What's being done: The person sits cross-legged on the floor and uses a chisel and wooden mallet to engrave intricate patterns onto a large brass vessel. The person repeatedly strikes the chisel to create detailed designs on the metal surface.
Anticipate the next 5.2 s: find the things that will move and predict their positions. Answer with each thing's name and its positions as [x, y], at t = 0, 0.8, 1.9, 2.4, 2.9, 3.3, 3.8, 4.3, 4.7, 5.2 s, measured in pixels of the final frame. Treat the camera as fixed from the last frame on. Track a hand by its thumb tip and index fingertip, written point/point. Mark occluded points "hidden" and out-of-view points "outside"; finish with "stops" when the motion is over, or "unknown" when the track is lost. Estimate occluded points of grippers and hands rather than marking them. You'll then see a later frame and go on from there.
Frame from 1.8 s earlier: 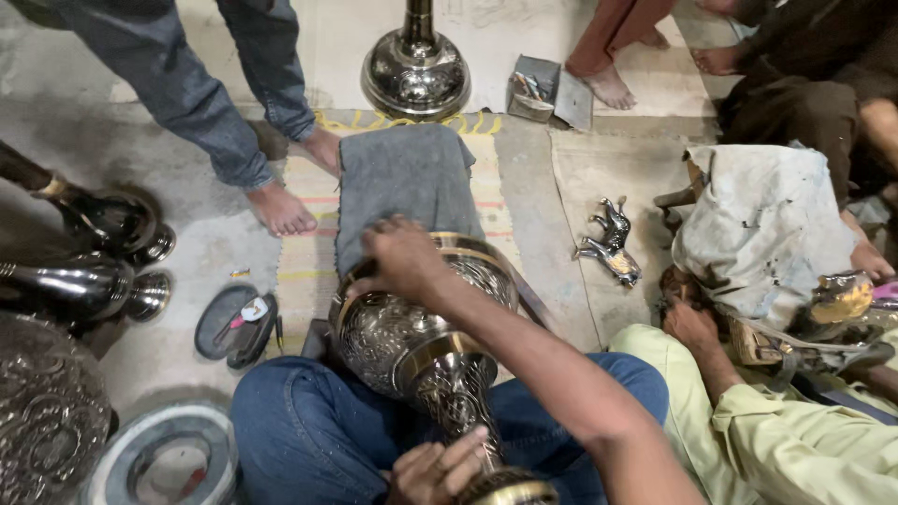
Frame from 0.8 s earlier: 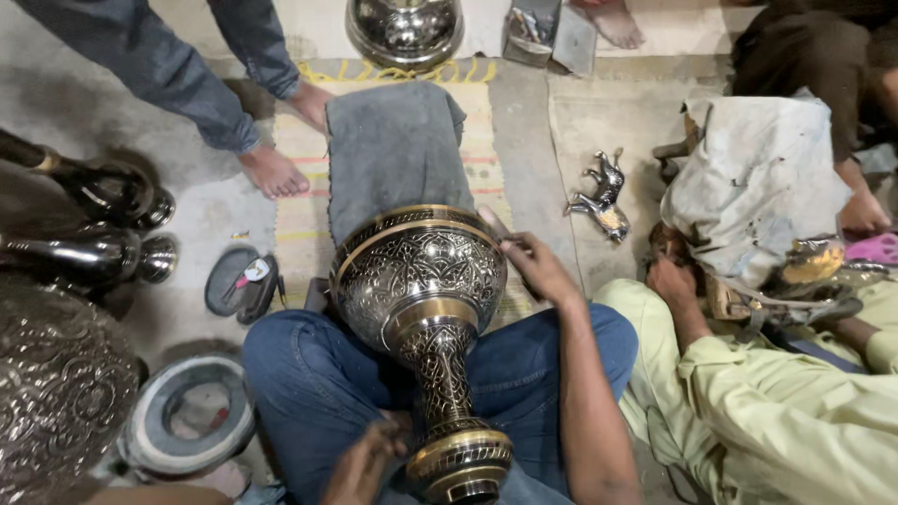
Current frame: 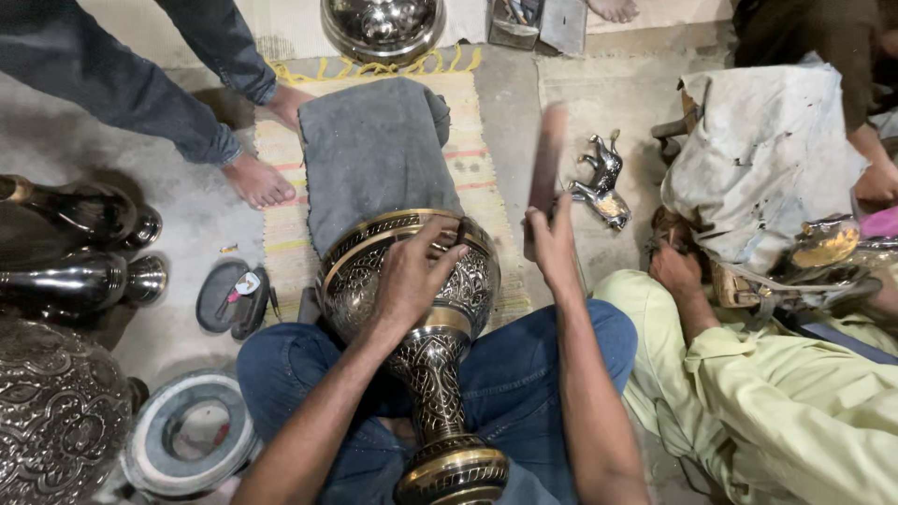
wooden stick mallet: [544, 180] [525, 224] [522, 226] [528, 213] [529, 236] [525, 230] [531, 239] [531, 227] [524, 237] [531, 219]
right hand: [532, 211]/[545, 201] [518, 243]/[521, 220] [519, 230]/[521, 213] [514, 233]/[532, 217] [532, 238]/[523, 222] [518, 245]/[519, 222] [523, 243]/[526, 228] [515, 239]/[534, 222] [522, 248]/[528, 227] [513, 238]/[538, 231]

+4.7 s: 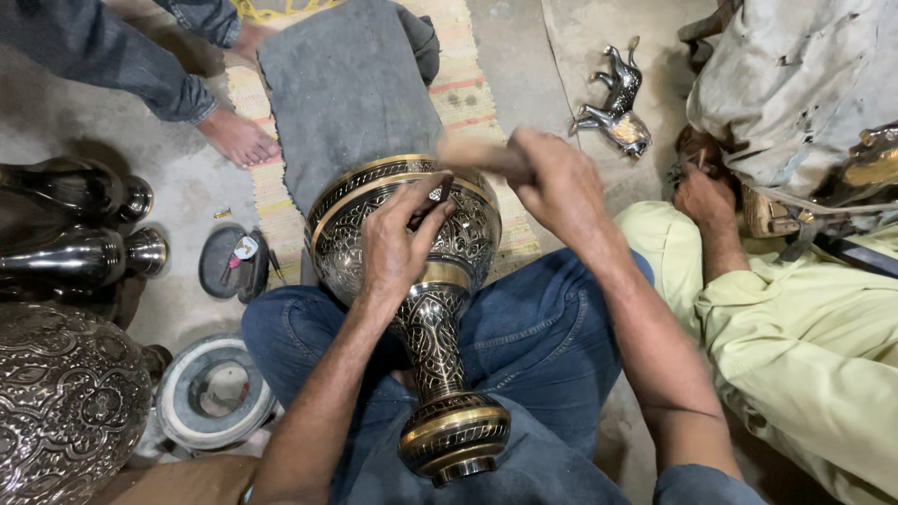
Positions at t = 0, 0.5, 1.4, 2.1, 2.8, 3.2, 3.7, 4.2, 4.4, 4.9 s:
wooden stick mallet: [516, 163] [522, 138] [538, 141] [515, 180] [529, 163] [511, 152] [508, 157] [517, 178] [502, 173] [514, 185]
small metal chisel: [436, 194] [436, 190] [441, 190] [439, 203] [438, 201] [433, 203] [434, 202] [436, 205] [437, 201] [436, 212]
left hand: [449, 208]/[437, 177] [449, 209]/[441, 180] [450, 214]/[445, 181] [452, 213]/[445, 189] [445, 215]/[433, 190] [442, 219]/[430, 192] [444, 220]/[435, 198] [446, 218]/[437, 197] [446, 219]/[438, 197] [447, 222]/[442, 204]
right hand: [519, 176]/[522, 149] [506, 164]/[536, 152] [520, 161]/[531, 136] [519, 176]/[519, 161] [522, 168]/[518, 147] [515, 170]/[518, 142] [507, 183]/[518, 154] [516, 188]/[510, 166] [505, 191]/[500, 172] [512, 199]/[509, 172]

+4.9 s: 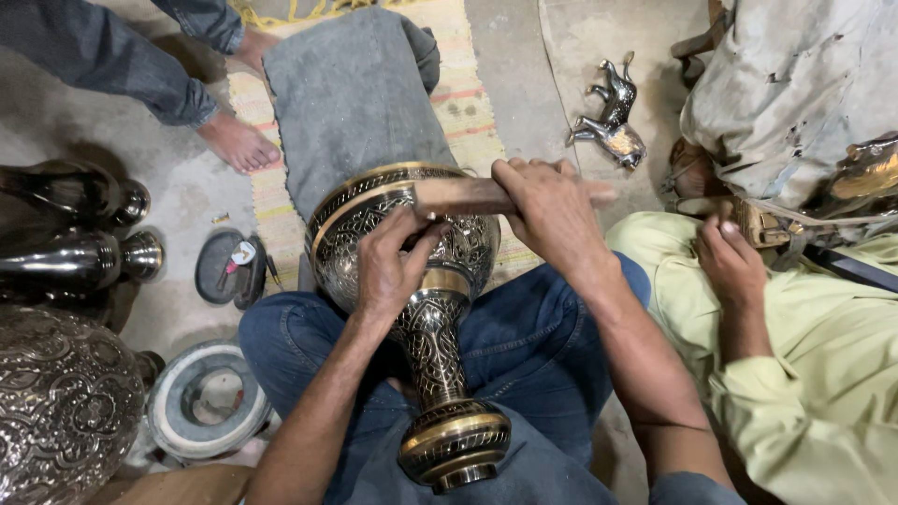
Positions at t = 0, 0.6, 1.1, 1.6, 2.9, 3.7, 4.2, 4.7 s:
wooden stick mallet: [511, 195] [516, 156] [496, 189] [509, 200] [506, 193] [512, 194] [515, 193] [518, 172]
right hand: [508, 208]/[506, 182] [497, 189]/[509, 147] [504, 203]/[503, 185] [512, 214]/[508, 189] [513, 203]/[512, 185] [518, 205]/[517, 189] [524, 203]/[517, 181] [508, 195]/[524, 173]

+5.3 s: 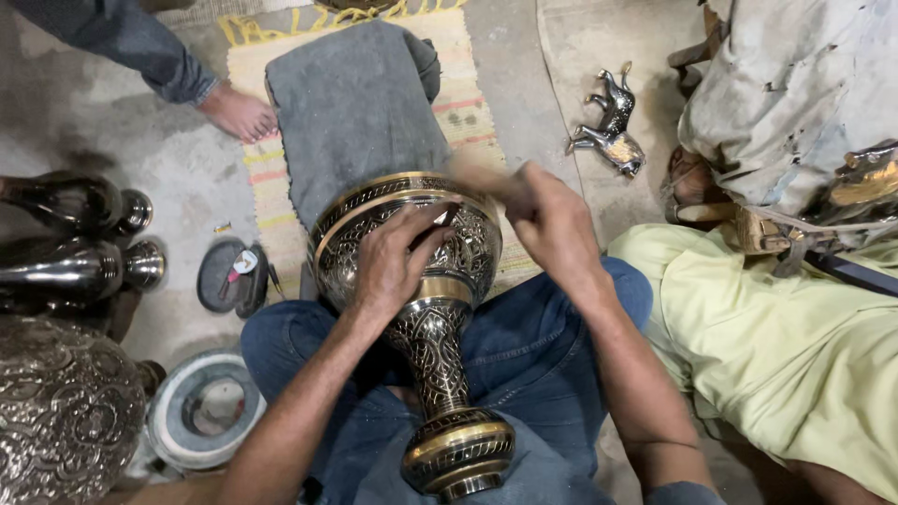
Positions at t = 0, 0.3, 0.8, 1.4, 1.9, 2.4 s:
wooden stick mallet: [511, 191] [503, 194] [515, 169] [523, 162] [516, 176] [511, 184]
left hand: [447, 236]/[446, 212] [444, 230]/[434, 199] [447, 232]/[437, 201] stops
right hand: [520, 212]/[526, 184] [510, 213]/[516, 188] [521, 186]/[524, 159] [507, 190]/[530, 175] [508, 196]/[525, 176] [517, 205]/[525, 175]

